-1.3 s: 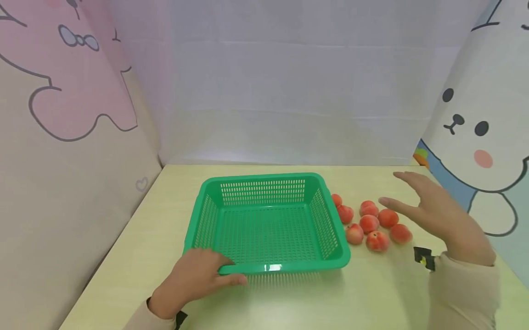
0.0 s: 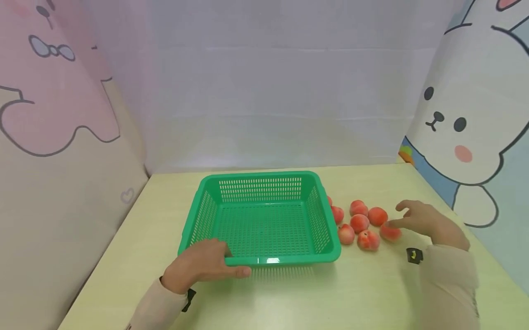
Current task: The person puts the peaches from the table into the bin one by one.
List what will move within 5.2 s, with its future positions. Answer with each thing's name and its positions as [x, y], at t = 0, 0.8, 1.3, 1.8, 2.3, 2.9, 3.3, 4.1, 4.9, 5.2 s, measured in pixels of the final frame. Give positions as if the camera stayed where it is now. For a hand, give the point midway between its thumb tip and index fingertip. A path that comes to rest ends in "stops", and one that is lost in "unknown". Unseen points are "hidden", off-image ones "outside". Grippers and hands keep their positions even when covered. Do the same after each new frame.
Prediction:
red peach: [390, 232] [396, 218] [400, 209] [367, 194] [314, 194] [239, 179] [224, 190] [223, 203] [224, 208] [223, 209]

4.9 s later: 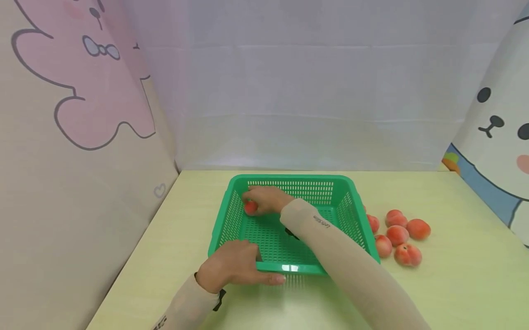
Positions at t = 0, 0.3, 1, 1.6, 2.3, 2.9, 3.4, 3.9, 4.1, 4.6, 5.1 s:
right hand: [246, 209] [245, 207] [298, 178] [428, 186] [421, 200] [416, 223] [413, 227] stops

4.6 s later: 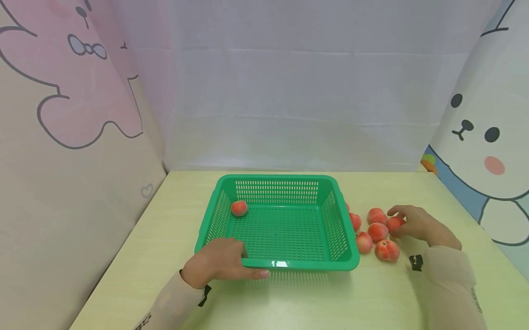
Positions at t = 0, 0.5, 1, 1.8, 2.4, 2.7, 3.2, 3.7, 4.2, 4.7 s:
red peach: [396, 225] [398, 225] [406, 218] [413, 204] [411, 199] [403, 201] [384, 204] [371, 206] [347, 212] [314, 190]
right hand: [390, 225] [393, 224] [399, 219] [405, 206] [400, 200] [393, 202] [374, 206] [361, 210] [338, 216] [306, 195]

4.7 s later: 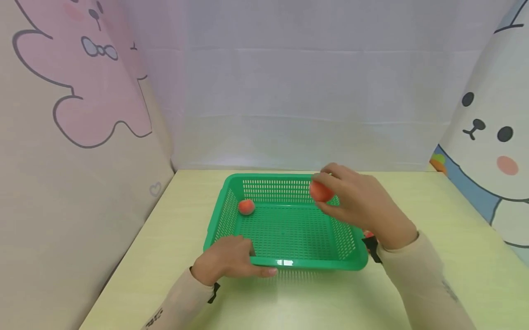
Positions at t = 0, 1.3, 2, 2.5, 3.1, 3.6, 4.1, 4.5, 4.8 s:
red peach: [322, 190] [260, 196] [261, 204] stops
right hand: [314, 195] [256, 199] [258, 205] [258, 208] [257, 203] [266, 181] [366, 183] [423, 184] [417, 183]

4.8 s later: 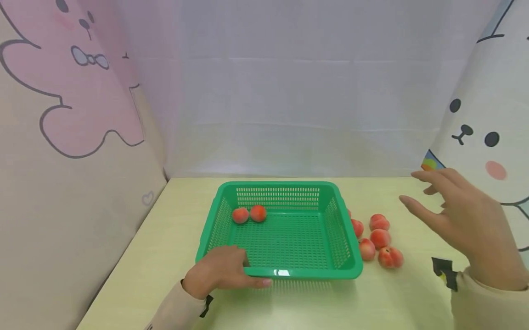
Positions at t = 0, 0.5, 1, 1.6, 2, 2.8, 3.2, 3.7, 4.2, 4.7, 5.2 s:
red and yellow peach: [380, 238] [380, 238] [380, 238] [380, 238] [380, 238] [380, 236] [385, 224] [382, 211] [388, 208] [384, 204] [355, 198]
right hand: [408, 188] [400, 201] [394, 220] [389, 237] [382, 235] [375, 237] [378, 226] [378, 213] [383, 210] [378, 209] [350, 206]

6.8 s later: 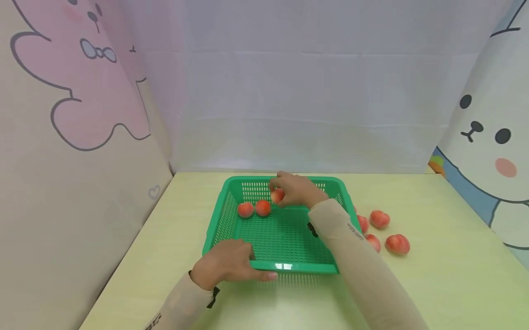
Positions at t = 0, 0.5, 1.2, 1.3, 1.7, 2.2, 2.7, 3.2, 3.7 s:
red and yellow peach: [279, 196] [280, 204] [280, 208] stops
right hand: [276, 198] [278, 203] [280, 205] [279, 205] [280, 207] [278, 208] [276, 199] [320, 181] [399, 197]

